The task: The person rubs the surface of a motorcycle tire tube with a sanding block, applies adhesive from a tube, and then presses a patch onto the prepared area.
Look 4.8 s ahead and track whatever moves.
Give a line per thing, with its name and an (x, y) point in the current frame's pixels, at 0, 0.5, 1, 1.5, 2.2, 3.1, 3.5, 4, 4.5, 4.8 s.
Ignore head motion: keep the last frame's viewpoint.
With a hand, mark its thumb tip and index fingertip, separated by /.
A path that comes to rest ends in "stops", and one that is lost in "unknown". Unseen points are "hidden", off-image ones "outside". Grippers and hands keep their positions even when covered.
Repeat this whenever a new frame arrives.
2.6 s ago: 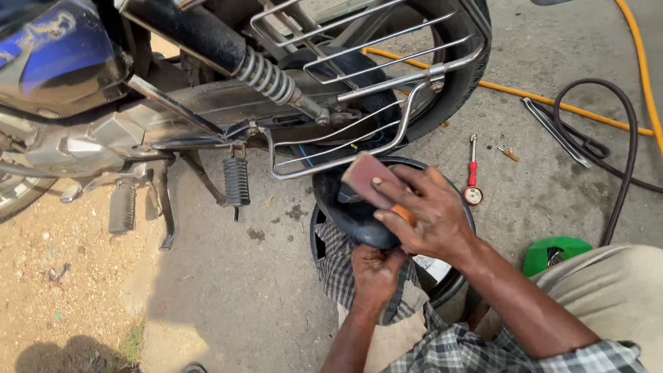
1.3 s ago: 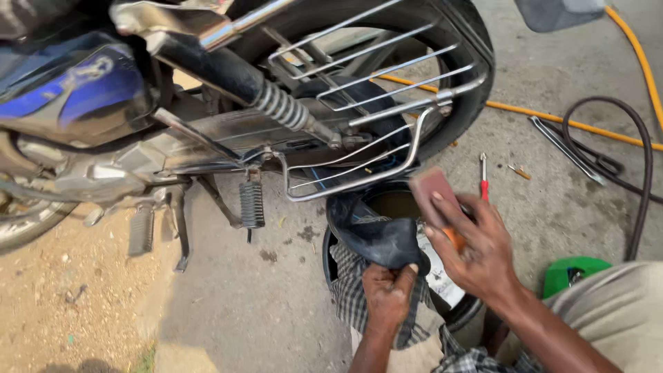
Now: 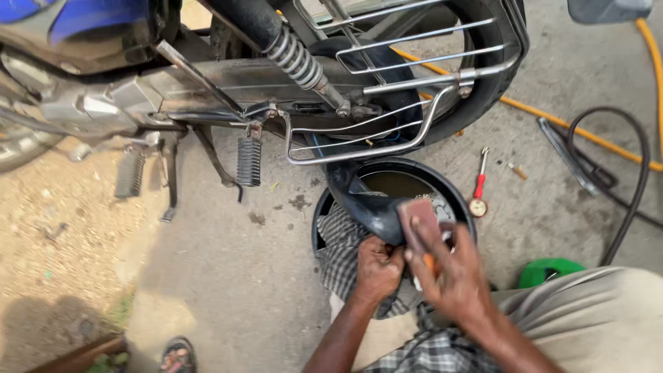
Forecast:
reddish sanding block: (421, 228) (444, 172) (450, 188) (437, 221) (422, 180) (434, 207) (442, 207) (418, 198) (386, 194) (417, 198)
black rubber inner tube: (375, 213) (384, 218) (378, 228) (382, 209) (387, 219) (381, 214) (381, 220) (380, 219) (367, 223) (377, 221)
left hand: (409, 250)/(416, 244) (413, 251)/(413, 235) (404, 258)/(395, 222) (412, 250)/(406, 216) (415, 247)/(411, 219) (412, 250)/(410, 227) (413, 252)/(411, 230) (415, 248)/(419, 231) (410, 252)/(413, 233) (411, 251)/(417, 237)
right hand: (419, 234)/(426, 200) (437, 218)/(449, 185) (435, 221)/(446, 188) (433, 231)/(443, 199) (432, 226)/(431, 193) (432, 221)/(432, 189) (435, 222)/(434, 190) (416, 227)/(410, 198) (412, 234)/(406, 205) (418, 228)/(413, 198)

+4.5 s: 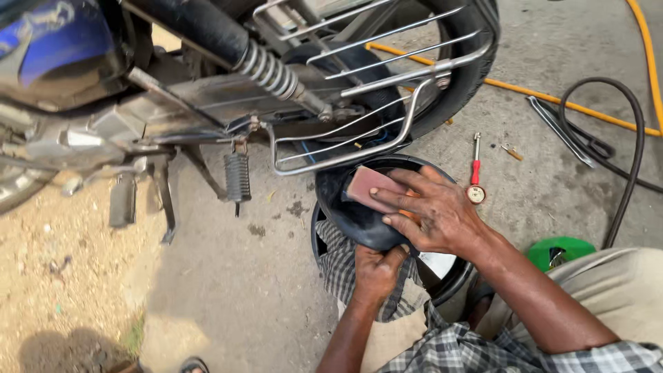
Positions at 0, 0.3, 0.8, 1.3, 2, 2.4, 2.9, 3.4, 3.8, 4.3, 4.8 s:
reddish sanding block: (377, 191) (408, 194) (381, 178) (400, 170) (381, 193) (420, 208) (434, 193) (416, 215) (421, 211) (396, 196) (401, 160)
black rubber inner tube: (360, 221) (371, 219) (369, 212) (370, 219) (362, 219) (369, 214) (374, 210) (366, 208) (365, 206) (360, 213) (369, 211)
left hand: (405, 248)/(407, 229) (407, 247)/(411, 233) (414, 246)/(415, 223) (405, 243)/(400, 217) (412, 244)/(412, 222) (402, 244)/(399, 228) (404, 240)/(398, 219) (411, 239)/(411, 230) (408, 237)/(407, 222) (416, 239)/(414, 229) (411, 240)/(413, 235)
right hand: (404, 230)/(397, 201) (411, 224)/(404, 193) (410, 219)/(401, 191) (411, 212)/(404, 181) (406, 223)/(399, 194) (429, 247)/(427, 213) (417, 224)/(416, 191) (413, 230)/(409, 201) (419, 228)/(419, 197) (411, 228)/(408, 195) (408, 209)/(414, 176)

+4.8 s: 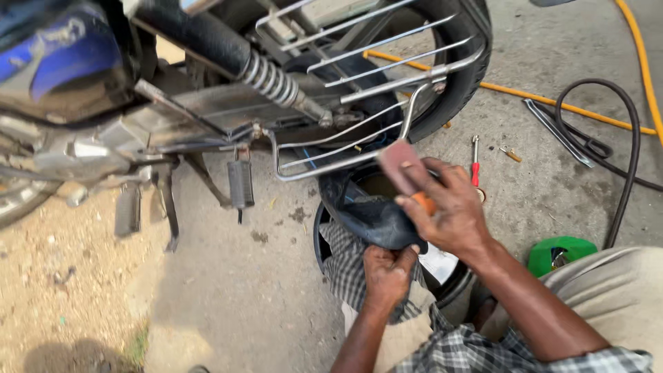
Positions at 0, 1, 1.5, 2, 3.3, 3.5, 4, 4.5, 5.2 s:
reddish sanding block: (406, 171) (431, 238) (427, 186) (457, 186) (432, 212) (419, 185) (445, 211) (432, 207) (456, 198)
black rubber inner tube: (373, 221) (379, 214) (380, 212) (391, 221) (384, 219) (383, 233) (390, 225) (387, 219) (390, 219)
left hand: (415, 250)/(417, 244) (416, 251)/(422, 242) (419, 246)/(423, 245) (418, 245)/(418, 236) (421, 256)/(425, 255) (417, 258)/(416, 247) (416, 258)/(417, 241) (421, 254)/(424, 250) (416, 257)/(407, 226)
right hand: (414, 220)/(420, 187) (424, 243)/(426, 208) (426, 227)/(430, 193) (431, 212)/(438, 177) (425, 239)/(424, 205) (427, 230)/(423, 197) (434, 228)/(431, 194) (432, 236)/(424, 207) (446, 226)/(445, 193)

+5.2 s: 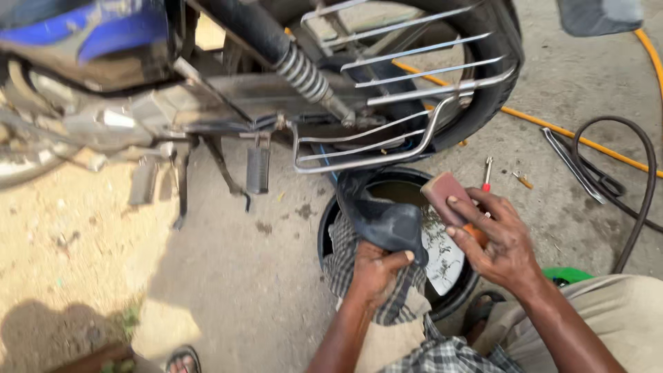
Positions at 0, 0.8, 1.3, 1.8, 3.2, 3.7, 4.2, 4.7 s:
reddish sanding block: (450, 201) (417, 173) (439, 209) (427, 220) (427, 149) (448, 189) (418, 227) (410, 166)
black rubber inner tube: (385, 223) (373, 222) (379, 224) (376, 225) (375, 210) (382, 218) (373, 217) (375, 214)
left hand: (410, 261)/(402, 230) (405, 254)/(396, 225) (405, 258)/(396, 228) (409, 255)/(404, 229) (416, 242)/(416, 223) (410, 241)/(409, 222) (412, 248)/(420, 236) (415, 246)/(415, 233)
right hand: (439, 229)/(438, 196) (419, 221)/(419, 192) (428, 229)/(428, 200) (422, 239)/(420, 210) (420, 202)/(428, 168) (423, 209)/(434, 174) (409, 231)/(411, 196) (413, 205)/(420, 173)

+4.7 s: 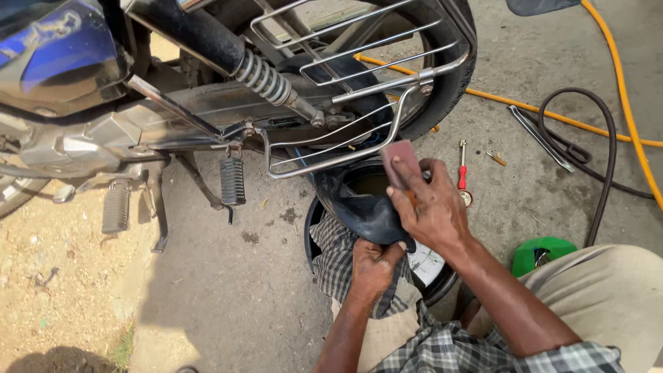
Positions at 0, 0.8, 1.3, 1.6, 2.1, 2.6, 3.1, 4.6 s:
reddish sanding block: (402, 168) (367, 180) (406, 148) (374, 189) (389, 161) (430, 188) (442, 212) (421, 211)
black rubber inner tube: (367, 216) (358, 214) (370, 220) (356, 216) (369, 225) (375, 220) (382, 214) (377, 220)
right hand: (404, 207)/(412, 176) (395, 220)/(389, 189) (413, 201)/(415, 169) (398, 227)/(395, 197) (408, 212)/(411, 180) (419, 227)/(423, 195) (426, 232)/(428, 203) (410, 223)/(415, 191)

